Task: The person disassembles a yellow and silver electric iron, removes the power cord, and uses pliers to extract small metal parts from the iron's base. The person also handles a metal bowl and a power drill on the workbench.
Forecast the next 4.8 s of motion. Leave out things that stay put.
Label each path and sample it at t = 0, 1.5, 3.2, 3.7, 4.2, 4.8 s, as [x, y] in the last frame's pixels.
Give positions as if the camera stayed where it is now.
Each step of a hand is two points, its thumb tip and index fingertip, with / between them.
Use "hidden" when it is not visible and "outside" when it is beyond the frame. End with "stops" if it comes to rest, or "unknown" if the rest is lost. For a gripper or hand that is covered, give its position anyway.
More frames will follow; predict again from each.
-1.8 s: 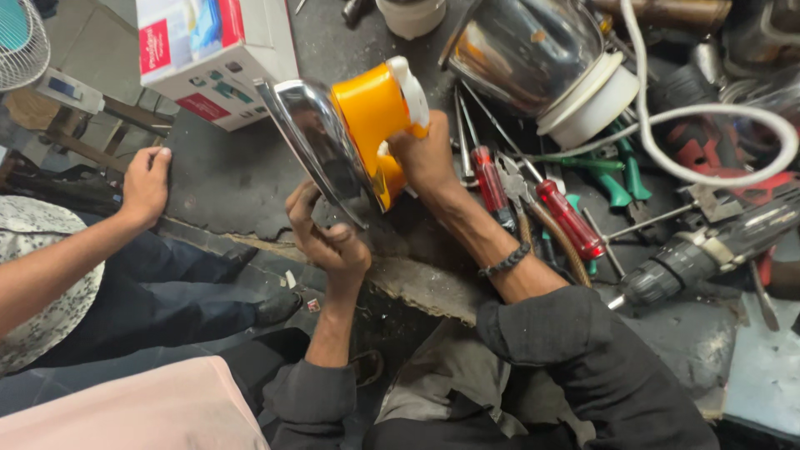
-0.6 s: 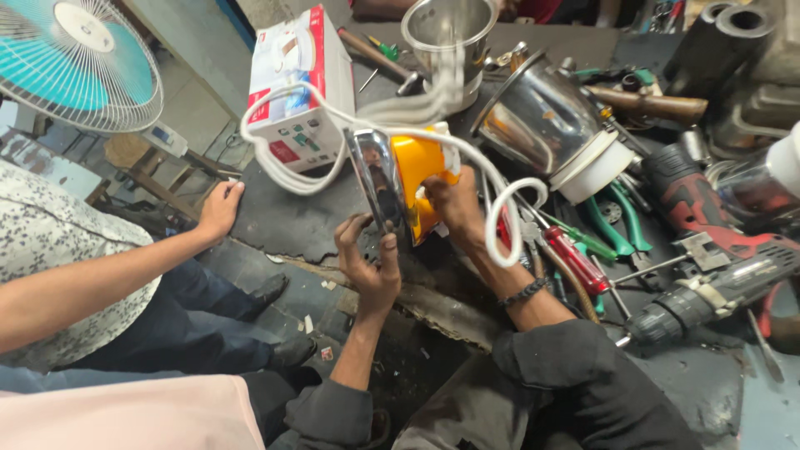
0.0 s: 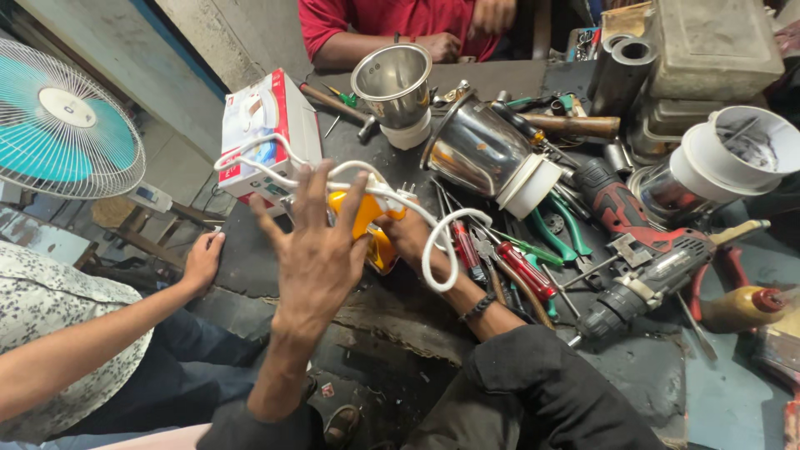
yellow and silver electric iron: [360, 222] [304, 277] stops
red screwdriver with black cap: [465, 247] [460, 264] [477, 269] stops
left hand: [368, 241]/[357, 178] [294, 277]/[256, 238] [278, 248]/[278, 223] [260, 195]/[223, 188] [255, 231]/[249, 233] [293, 226]/[289, 231]
right hand: [377, 217]/[370, 213] [462, 295]/[486, 253] outside unknown

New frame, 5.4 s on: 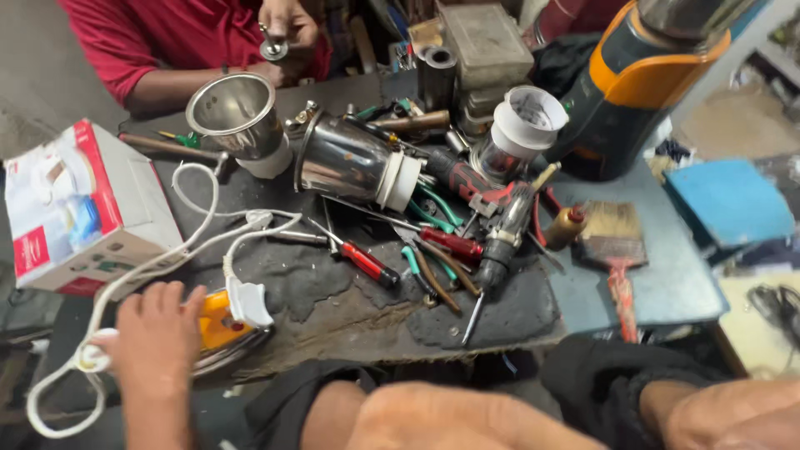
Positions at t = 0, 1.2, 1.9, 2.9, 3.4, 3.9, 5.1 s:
small steel mixer jar: [240, 120] [240, 120] [240, 120] [237, 96] [235, 106] [265, 149] [302, 274]
small metal blade shaft assembly: [274, 48] [274, 48] hidden hidden hidden hidden [387, 280]
left hand: [173, 294]/[180, 279] [198, 364]/[221, 335] [144, 398]/[167, 357] [255, 109]/[213, 74] [241, 127]/[233, 117] [299, 213]/[287, 220] [327, 339]/[306, 309]
right hand: outside/[791, 429] [511, 337]/[511, 343] [412, 349]/[410, 348] [543, 300]/[541, 291] [539, 305]/[536, 292] [554, 297]/[552, 278] [376, 294]/[382, 272]

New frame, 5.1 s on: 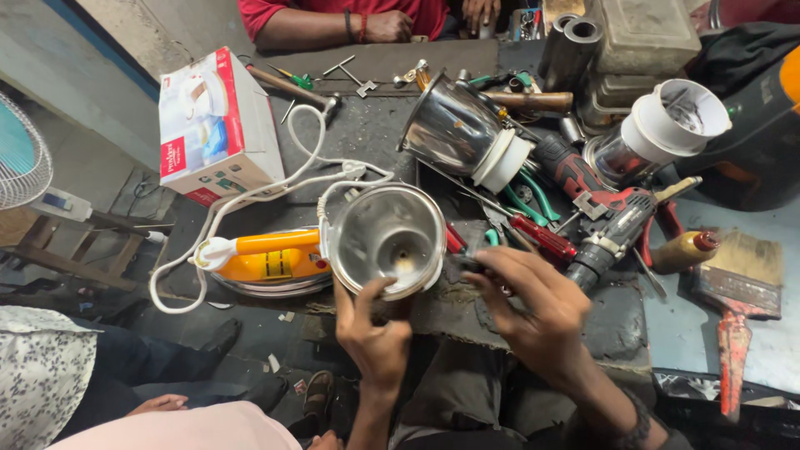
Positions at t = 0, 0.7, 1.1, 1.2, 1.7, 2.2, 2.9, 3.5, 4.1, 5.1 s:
small steel mixer jar: [388, 240] [409, 246] stops
small metal blade shaft assembly: [471, 264] [525, 302] [507, 295] [488, 295] [484, 299] [484, 300] [483, 298] [484, 300] [492, 292] [519, 277]
brown-handled pliers: [510, 234] [510, 234] [510, 234] [510, 234] [510, 234] [533, 213] [513, 215] [502, 210] [570, 175] [597, 297]
long red-handled screwdriver: [541, 238] [541, 238] [541, 238] [541, 238] [541, 238] [558, 194] [546, 203] stops
left hand: [403, 310]/[390, 276] [501, 344]/[477, 301] [484, 281]/[507, 279] [470, 277]/[495, 279] [462, 278]/[487, 289] [463, 280]/[490, 291] [461, 279]/[492, 291] [463, 279]/[493, 293] [468, 262]/[504, 286] [496, 237]/[536, 278]
right hand: [470, 277]/[484, 256] [526, 314]/[537, 306] [528, 305]/[534, 292] [537, 282]/[547, 267] [524, 297]/[527, 237] [560, 250]/[559, 222] [496, 264]/[521, 240] [526, 231]/[526, 196] [591, 209]/[599, 177] [574, 326]/[565, 301]

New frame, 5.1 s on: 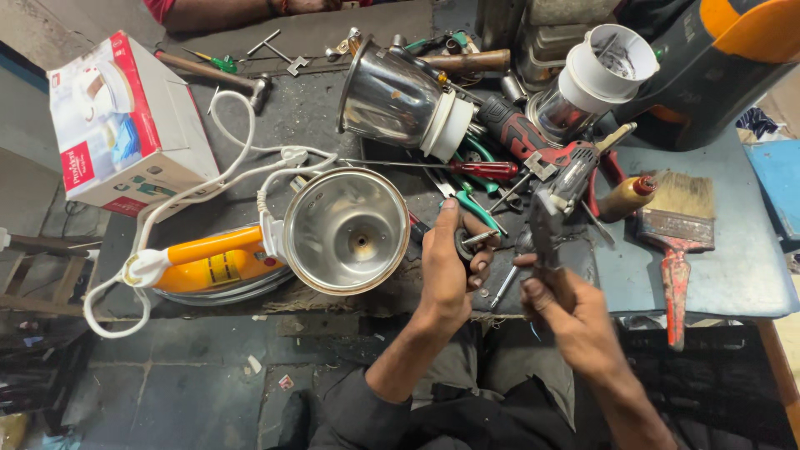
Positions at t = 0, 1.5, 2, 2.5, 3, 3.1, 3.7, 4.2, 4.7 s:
small metal blade shaft assembly: [472, 241] [522, 231] [536, 225] [546, 273] [569, 314] [575, 317] [582, 300] [560, 310] [544, 294]
brown-handled pliers: [548, 250] [574, 243] [581, 243] [614, 279] [631, 295] [634, 295] [634, 288] [608, 305] [588, 304]
left hand: [443, 204]/[487, 240] [501, 181]/[518, 234] [515, 179]/[534, 227] [589, 228]/[552, 289] [574, 257]/[555, 310] [577, 256]/[562, 309] [579, 237]/[578, 286] [571, 245]/[562, 295] [568, 249]/[549, 299]
right hand: [529, 282]/[519, 258] [597, 248]/[594, 226] [599, 254]/[601, 236] [644, 259]/[675, 225] [661, 213]/[686, 225] [660, 214]/[686, 225] [655, 226]/[675, 223] [641, 264]/[641, 252] [600, 300]/[622, 271]

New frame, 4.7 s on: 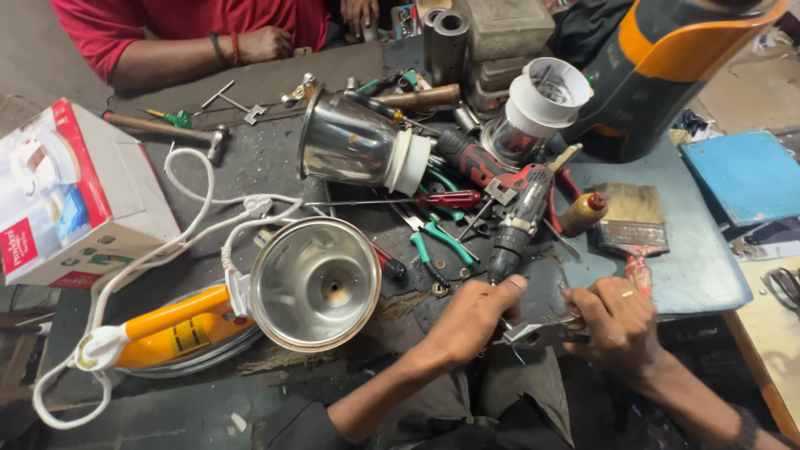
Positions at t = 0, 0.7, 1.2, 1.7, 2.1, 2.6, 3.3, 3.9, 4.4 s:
small metal blade shaft assembly: [505, 325] [555, 244] [558, 277] [584, 242] [530, 278] [492, 282] [491, 292] [469, 303] [467, 307]
brown-handled pliers: [550, 328] [584, 270] [587, 292] [613, 269] [572, 278] [579, 282] [555, 283] [537, 296] [534, 303]
dark cloth rag: [584, 27] [609, 9] [621, 1] [639, 41] [519, 256] [489, 285] [482, 291] [461, 297] [458, 306]
left hand: [521, 279]/[512, 328] outside outside outside [487, 212]/[523, 208] [441, 234]/[490, 233] [429, 233]/[487, 226] [410, 245]/[467, 240] [414, 255]/[462, 255]
right hand: [561, 323]/[577, 292] [551, 269]/[565, 278] [549, 279]/[560, 291] [563, 264]/[576, 275] [568, 275]/[586, 256] [585, 291]/[583, 271] [601, 320]/[572, 242] [580, 314]/[561, 248] [551, 309]/[564, 282]

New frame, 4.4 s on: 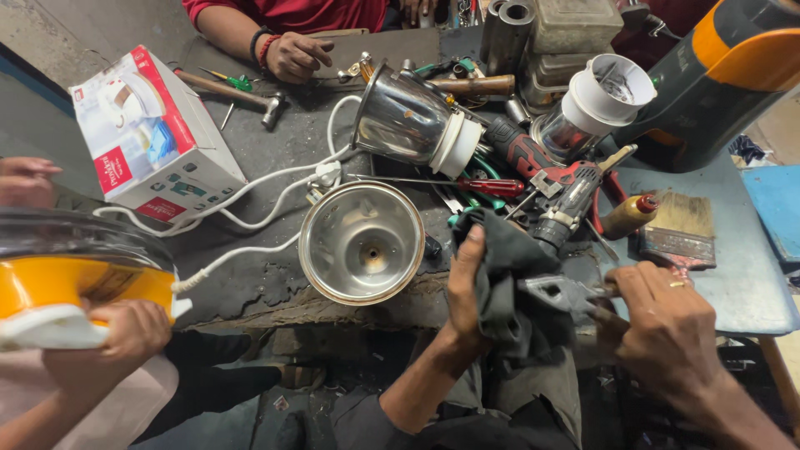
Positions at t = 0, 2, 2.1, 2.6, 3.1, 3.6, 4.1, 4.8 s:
small metal blade shaft assembly: [521, 286] hidden hidden hidden hidden [519, 252] [522, 277] [541, 250]
brown-handled pliers: [580, 297] hidden [609, 318] [595, 308] [598, 269] [593, 278] [606, 288] [599, 295]
dark cloth rag: [512, 285] [558, 234] [558, 255] [532, 261] [492, 223] [509, 252] [513, 256] [496, 252]
left hand: [475, 231]/[520, 238] [545, 230]/[555, 233] [540, 227]/[542, 214] [541, 255]/[546, 239] [460, 200]/[484, 194] [498, 220]/[515, 208] [513, 250]/[522, 218] [475, 235]/[493, 223]
right hand: [597, 306]/[615, 280] [577, 336]/[594, 303] [581, 341]/[599, 304] [569, 349]/[572, 320] [578, 307]/[581, 282] [618, 308]/[610, 246] [678, 293]/[654, 243] [624, 322]/[628, 269]

